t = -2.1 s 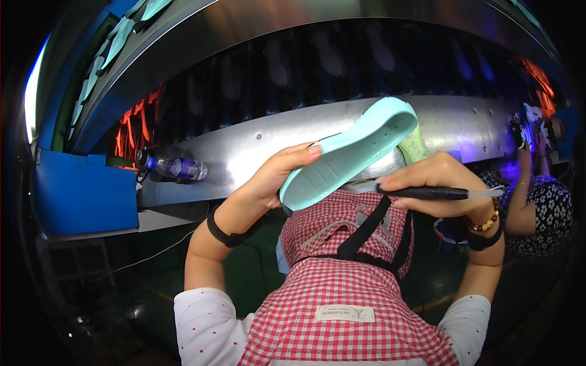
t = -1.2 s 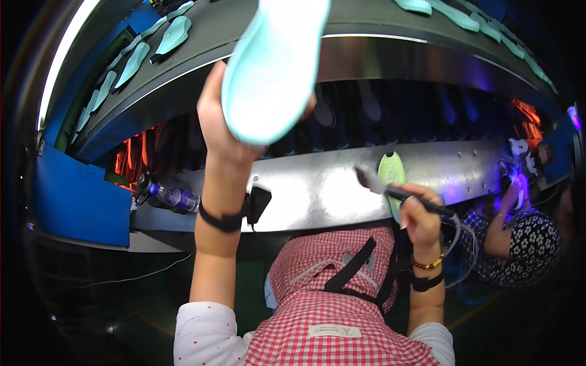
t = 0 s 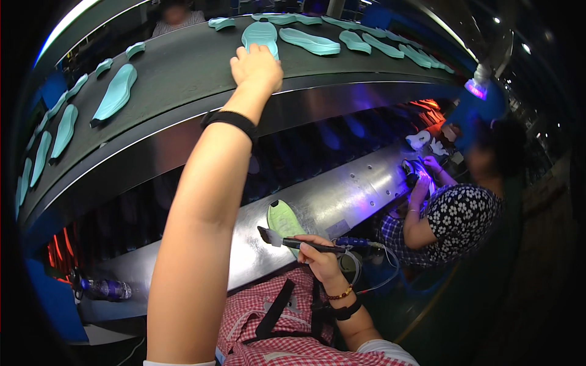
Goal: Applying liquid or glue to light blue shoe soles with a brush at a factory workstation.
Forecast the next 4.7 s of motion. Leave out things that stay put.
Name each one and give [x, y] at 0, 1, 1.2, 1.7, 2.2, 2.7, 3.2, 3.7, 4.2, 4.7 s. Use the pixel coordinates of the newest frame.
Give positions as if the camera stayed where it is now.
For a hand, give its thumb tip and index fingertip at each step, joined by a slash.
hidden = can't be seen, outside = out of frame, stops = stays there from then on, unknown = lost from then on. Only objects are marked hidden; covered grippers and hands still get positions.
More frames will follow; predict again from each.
black-handled glue brush: [300, 243] [255, 252] [223, 263] [226, 305] [211, 284] [222, 287] [204, 286] [217, 304] [221, 291] [226, 302]
light blue shoe sole: [261, 41] [203, 281] [205, 286] [183, 278] [176, 278] [146, 271] [157, 251] [195, 258] [199, 281] [173, 278]
left hand: [277, 66]/[262, 52] [176, 275]/[214, 266] [174, 272]/[213, 264] [159, 268]/[185, 258] [149, 273]/[182, 256] [122, 277]/[145, 246] [147, 274]/[172, 252] [165, 266]/[189, 262] [176, 277]/[197, 276] [140, 267]/[162, 260]
right hand: [302, 248]/[296, 238] [252, 253]/[248, 245] [217, 266]/[215, 257] [219, 308]/[213, 300] [206, 294]/[199, 285] [216, 300]/[207, 294] [206, 290]/[199, 282] [215, 310]/[205, 303] [224, 297]/[214, 293] [224, 308]/[214, 301]

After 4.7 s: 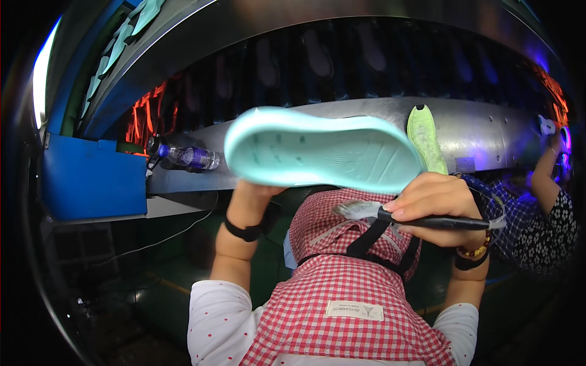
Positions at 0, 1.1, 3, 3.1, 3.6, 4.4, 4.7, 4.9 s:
black-handled glue brush: [414, 219] [393, 213] [402, 209] [399, 195] [414, 188] [392, 172] [391, 170] [398, 163]
light blue shoe sole: [322, 151] [303, 135] [383, 148] [383, 156] [368, 158] [375, 132] [369, 125] [365, 123]
left hand: [259, 125]/[304, 119] [238, 125]/[286, 96] [346, 134]/[368, 139] [354, 137]/[372, 146] [341, 145]/[356, 150] [338, 133]/[364, 132] [328, 128]/[356, 125] [328, 127]/[355, 123]
right hand: [401, 226]/[396, 211] [382, 224]/[375, 211] [392, 213]/[382, 206] [395, 202]/[383, 195] [410, 194]/[396, 184] [387, 173]/[381, 163] [385, 171]/[382, 161] [390, 164]/[389, 152]

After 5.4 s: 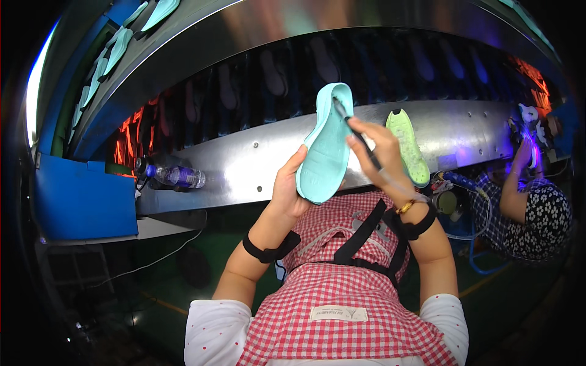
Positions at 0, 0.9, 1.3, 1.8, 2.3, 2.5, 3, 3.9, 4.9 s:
black-handled glue brush: [359, 137] [385, 185] [430, 135] [440, 145] [464, 158] [470, 186] [431, 145] [313, 157] [333, 231]
light blue shoe sole: [326, 145] [323, 121] outside outside stops
light blue shoe sole: hidden hidden hidden hidden hidden hidden outside [301, 190] [258, 172]
left hand: [302, 147]/[328, 141] [280, 131]/[319, 121] outside outside unknown
right hand: [350, 141]/[354, 125] [384, 173]/[366, 174] [470, 134]/[445, 130] [480, 147]/[457, 140] [465, 164]/[467, 146] [466, 191]/[470, 173] [438, 148]/[434, 135] [302, 163]/[300, 149] [324, 239]/[308, 228]

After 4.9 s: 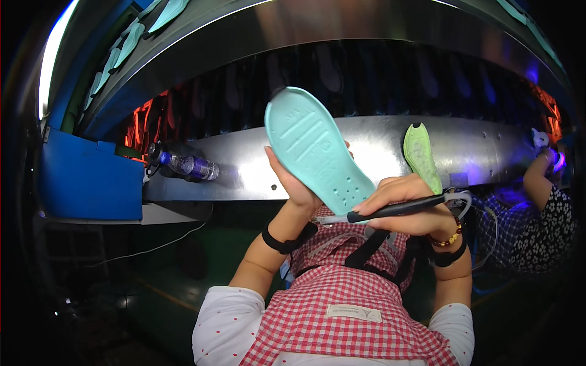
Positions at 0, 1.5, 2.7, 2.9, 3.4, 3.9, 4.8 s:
black-handled glue brush: [385, 210] [384, 192] [399, 212] [384, 185] [391, 202] [383, 201] [372, 189]
light blue shoe sole: [318, 152] [363, 147] [314, 159] [334, 167] [318, 151] [310, 132] [324, 113]
left hand: [267, 145]/[330, 125] [325, 146]/[354, 148] [257, 137]/[293, 130] [295, 139]/[344, 132] [275, 133]/[327, 121] [260, 124]/[319, 103] [287, 137]/[327, 118]
right hand: [374, 218]/[363, 206] [381, 204]/[374, 193] [390, 223]/[385, 209] [378, 191]/[374, 178] [378, 202]/[373, 188] [379, 211]/[372, 197] [371, 189]/[363, 176]

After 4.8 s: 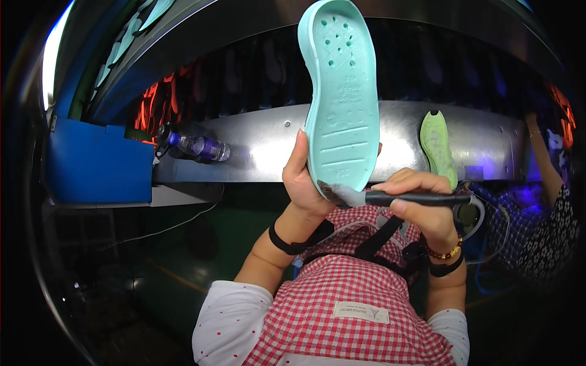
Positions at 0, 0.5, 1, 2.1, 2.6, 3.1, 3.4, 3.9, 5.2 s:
black-handled glue brush: [396, 198] [412, 185] [425, 211] [424, 165] [441, 134] [437, 195] [483, 182] [474, 203] [515, 188]
light blue shoe sole: [342, 101] [356, 88] [398, 152] [386, 137] [369, 137] [369, 118] outside outside outside
left hand: [295, 129]/[345, 106] [297, 120]/[333, 97] [371, 138]/[389, 139] [367, 128]/[386, 129] [353, 135]/[377, 135] [341, 119]/[373, 114] unknown
right hand: [394, 198]/[386, 182] [402, 198]/[395, 181] [417, 217]/[407, 208] [415, 174]/[406, 161] [435, 131]/[435, 118] [439, 199]/[429, 178] [493, 194]/[488, 168] [487, 215]/[483, 193] [525, 199]/[521, 181]

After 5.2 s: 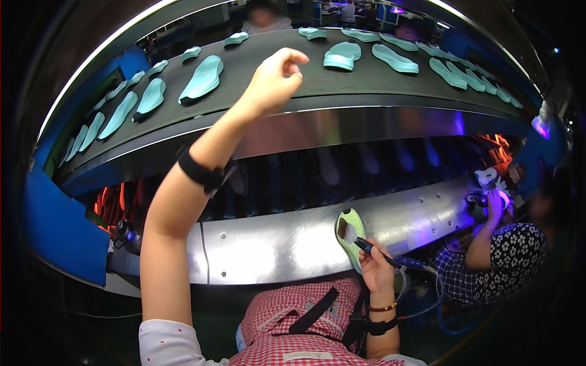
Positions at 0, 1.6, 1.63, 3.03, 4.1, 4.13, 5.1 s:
black-handled glue brush: [364, 245] [306, 242] [300, 243] [276, 264] [276, 268] [277, 260] [282, 274]
light blue shoe sole: [342, 56] [286, 251] [282, 253] [268, 253] [226, 222] [226, 220] [293, 257]
left hand: [300, 75]/[305, 61] [249, 236]/[284, 236] [243, 238]/[281, 237] [227, 237]/[261, 233] [185, 226]/[224, 207] [184, 225]/[224, 207] [254, 248]/[272, 251]
right hand: [376, 249]/[371, 239] [306, 240]/[304, 235] [298, 242]/[297, 238] [265, 271]/[260, 262] [274, 271]/[266, 262] [274, 269]/[266, 260] [282, 280]/[275, 277]

